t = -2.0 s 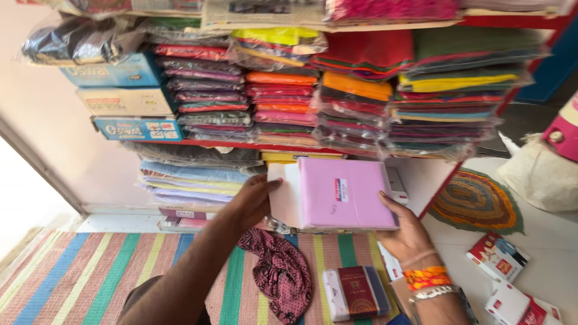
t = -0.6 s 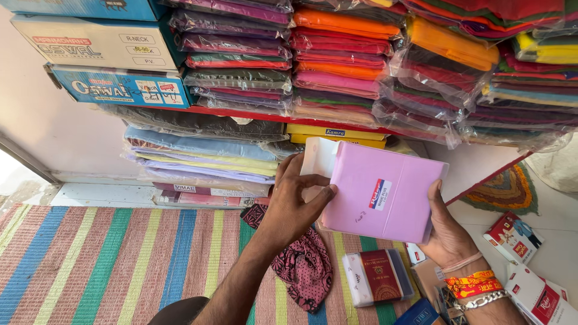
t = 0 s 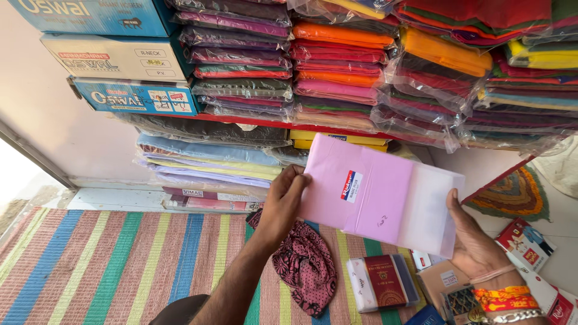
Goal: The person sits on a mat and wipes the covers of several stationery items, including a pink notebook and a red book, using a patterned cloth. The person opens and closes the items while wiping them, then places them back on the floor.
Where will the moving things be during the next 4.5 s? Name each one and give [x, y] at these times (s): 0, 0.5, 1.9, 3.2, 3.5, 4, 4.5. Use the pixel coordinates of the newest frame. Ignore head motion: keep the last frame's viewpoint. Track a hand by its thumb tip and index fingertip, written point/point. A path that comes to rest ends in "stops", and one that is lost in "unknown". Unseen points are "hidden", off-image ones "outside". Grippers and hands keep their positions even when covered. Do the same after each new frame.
folded pink fabric with label: [356, 190] [327, 184] [368, 277] stops
translucent white packaging box: [412, 207] [420, 201] [447, 195] [389, 224] [407, 234] [390, 212] [356, 216]
pink and black patterned cloth: [303, 264] [303, 264] [316, 255] [316, 183] [374, 202] [326, 178] [304, 166]
left hand: [309, 172]/[313, 180] [306, 176]/[296, 174] [344, 279]/[336, 243] [300, 133]/[303, 145] [404, 234]/[385, 177] [379, 171]/[358, 133] [325, 152]/[316, 139]
right hand: [456, 194]/[431, 195] [466, 192]/[449, 198] [492, 204]/[475, 197] [437, 209]/[404, 200] [432, 203]/[402, 187] [422, 192]/[379, 178] [376, 207]/[359, 185]

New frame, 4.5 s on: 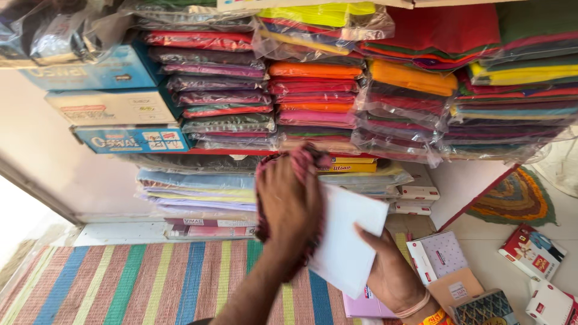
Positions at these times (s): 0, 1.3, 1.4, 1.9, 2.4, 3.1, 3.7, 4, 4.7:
translucent white packaging box: [345, 237] [369, 233] [357, 230] [371, 224] [370, 280] [368, 292] [375, 290] [377, 277] [373, 277]
pink and black patterned cloth: [291, 190] [316, 214] [289, 208] [299, 230] [318, 255] [344, 214] [355, 231] [355, 239] [367, 231]
left hand: [310, 175]/[300, 163] [328, 187]/[324, 173] [298, 170]/[294, 160] [319, 196]/[311, 197] [355, 227]/[350, 209] [328, 220]/[339, 194] [368, 250]/[374, 236] [355, 248]/[355, 247] [363, 241]/[367, 231]
right hand: [362, 227]/[347, 205] [373, 226]/[368, 215] [376, 220]/[367, 212] [412, 214]/[415, 199] [368, 238]/[370, 216] [382, 214]/[387, 239] [395, 213]/[391, 235] [390, 211]/[407, 241] [384, 210]/[400, 238]

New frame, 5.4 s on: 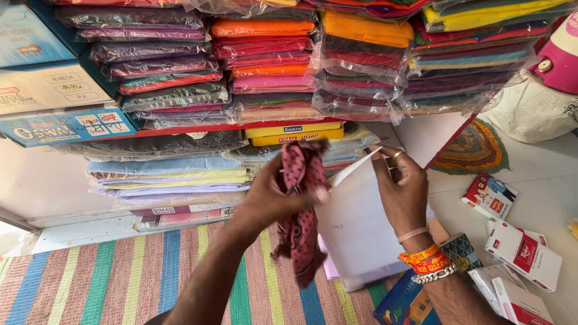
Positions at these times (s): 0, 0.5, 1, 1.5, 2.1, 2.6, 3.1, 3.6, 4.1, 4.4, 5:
translucent white packaging box: [357, 226] [348, 229] [349, 236] [340, 220] [351, 222] [345, 226] [341, 213] [381, 194] [361, 163] [349, 160] [349, 197]
pink and black patterned cloth: [300, 212] [288, 201] [350, 196] [311, 198] [324, 229] [259, 184] [265, 185] [329, 189] [288, 195] [303, 199] [266, 161]
left hand: [321, 196]/[290, 161] [307, 170]/[296, 162] [347, 211]/[348, 191] [313, 189]/[307, 191] [328, 202]/[318, 204] [231, 146]/[239, 142] [237, 145]/[249, 144] [344, 202]/[329, 189] [273, 161]/[272, 155] [370, 228]/[365, 197] [277, 169]/[279, 149]
right hand: [374, 156]/[372, 149] [357, 169]/[358, 191] [350, 178]/[348, 174] [355, 172]/[354, 180] [355, 169]/[358, 181] [365, 168]/[361, 185] [387, 155]/[370, 157] [426, 146]/[412, 153] [387, 156]/[367, 150] [379, 167]/[355, 162] [354, 191]/[353, 180]

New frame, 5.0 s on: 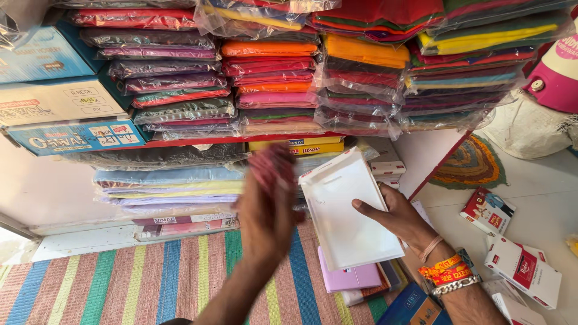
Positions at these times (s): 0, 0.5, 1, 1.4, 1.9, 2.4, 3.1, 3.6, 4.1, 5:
translucent white packaging box: [350, 209] [356, 223] [376, 234] [383, 224] [343, 152] [383, 167] [376, 166] [347, 158] [347, 152] [379, 140]
pink and black patterned cloth: [271, 173] [305, 219] [318, 258] [317, 235] [311, 228] [333, 248] [347, 201] [345, 212] [358, 209] [366, 190]
left hand: [281, 182]/[284, 162] [305, 190]/[303, 169] [320, 210]/[329, 214] [310, 195]/[319, 197] [297, 186]/[293, 180] [346, 218]/[344, 211] [339, 216]/[347, 191] [356, 199]/[347, 200] [357, 218]/[354, 209] [359, 218]/[361, 188]
right hand: [354, 204]/[353, 194] [358, 220]/[356, 212] [382, 187]/[398, 170] [415, 195]/[416, 166] [456, 160]/[421, 147] [405, 173]/[383, 151] [393, 178]/[367, 168] [385, 167]/[346, 163] [392, 172]/[360, 166] [371, 190]/[363, 169]

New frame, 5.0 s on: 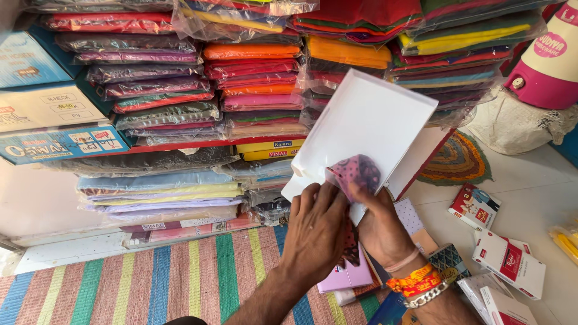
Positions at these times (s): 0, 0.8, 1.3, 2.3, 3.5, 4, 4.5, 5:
translucent white packaging box: [363, 140] [348, 135] [313, 160] [317, 214] [327, 212] [422, 176] [383, 209] [377, 212]
pink and black patterned cloth: [350, 190] [317, 197] [315, 169] [341, 192] [337, 180] [295, 237] [285, 257] [310, 296]
left hand: [344, 218]/[345, 189] [313, 191]/[308, 181] [315, 206]/[311, 169] [339, 208]/[338, 180] [334, 200]/[336, 167] [293, 257]/[294, 232] [297, 233]/[289, 232] [329, 266]/[306, 251]
right hand: [356, 189]/[348, 169] [340, 226]/[337, 178] [322, 249]/[315, 198] [401, 165]/[350, 154] [396, 171]/[373, 160] [489, 160]/[479, 154] [420, 176]/[423, 173] [412, 190]/[408, 186]

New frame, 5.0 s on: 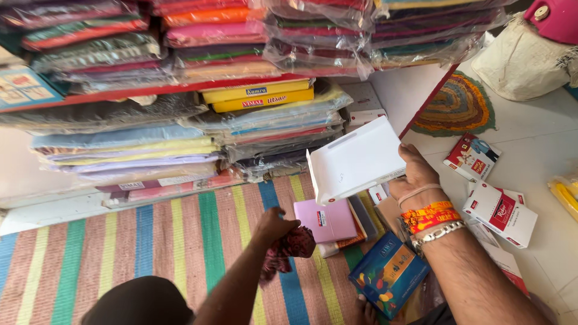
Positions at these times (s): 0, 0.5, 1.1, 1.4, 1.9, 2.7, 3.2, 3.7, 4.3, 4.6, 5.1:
folded pink fabric with label: [325, 220] [324, 209] [234, 178] [241, 211] [248, 204] [233, 185] [235, 190] [252, 199] [217, 187] [262, 171] [305, 202]
translucent white packaging box: [357, 162] [356, 157] [225, 246] stops
pink and black patterned cloth: [289, 250] [313, 248] [202, 206] [200, 215] [257, 111] [214, 165] [241, 122] [264, 138] [200, 153] [237, 131] [292, 159]
left hand: [308, 221]/[286, 205] [311, 212]/[306, 215] [225, 175]/[227, 164] [234, 176]/[236, 159] [250, 129]/[246, 107] [180, 105]/[191, 122] [242, 122]/[225, 118] [267, 146]/[256, 127] [176, 109]/[191, 107] [226, 118]/[258, 119] [292, 150]/[284, 115]
right hand: [401, 139]/[397, 134] [403, 154]/[406, 149] [341, 150]/[350, 140] [277, 192]/[281, 153] [279, 167]/[285, 165] [292, 157]/[290, 153] [280, 158]/[292, 164] [300, 143]/[280, 141] [299, 137]/[267, 145] [303, 132]/[293, 139] [306, 131]/[285, 139]

